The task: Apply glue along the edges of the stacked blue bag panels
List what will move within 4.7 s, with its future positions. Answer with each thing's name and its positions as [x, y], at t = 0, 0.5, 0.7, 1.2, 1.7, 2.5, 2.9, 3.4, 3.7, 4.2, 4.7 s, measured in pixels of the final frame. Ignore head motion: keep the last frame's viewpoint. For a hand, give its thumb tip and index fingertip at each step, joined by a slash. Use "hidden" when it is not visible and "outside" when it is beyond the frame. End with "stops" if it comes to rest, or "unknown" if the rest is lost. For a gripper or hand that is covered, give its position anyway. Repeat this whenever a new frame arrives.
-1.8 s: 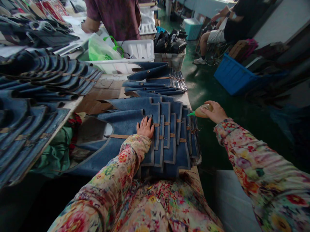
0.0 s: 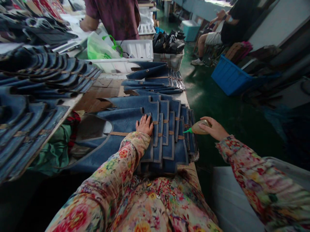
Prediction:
glue bottle with green nozzle: [199, 128] [201, 136] [200, 136] [204, 144] [204, 154] [201, 143] [201, 141] [199, 135] [198, 134] [197, 121] [197, 119]
right hand: [199, 125]/[200, 121] [200, 132]/[199, 129] [200, 133]/[199, 129] [204, 142]/[202, 136] [204, 152]/[201, 144] [202, 143]/[202, 135] [201, 142]/[201, 134] [200, 137]/[201, 129] [199, 135]/[200, 128] [196, 121]/[199, 115] [196, 118]/[199, 113]

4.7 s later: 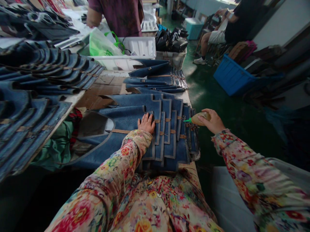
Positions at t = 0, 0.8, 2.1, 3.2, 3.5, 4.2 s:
glue bottle with green nozzle: [200, 119] [195, 137] [196, 120] [196, 104] [197, 100] [195, 99]
right hand: [199, 117]/[201, 112] [195, 138]/[196, 130] [195, 122]/[198, 115] [195, 103]/[199, 98] [196, 98]/[201, 94] [195, 96]/[200, 94]

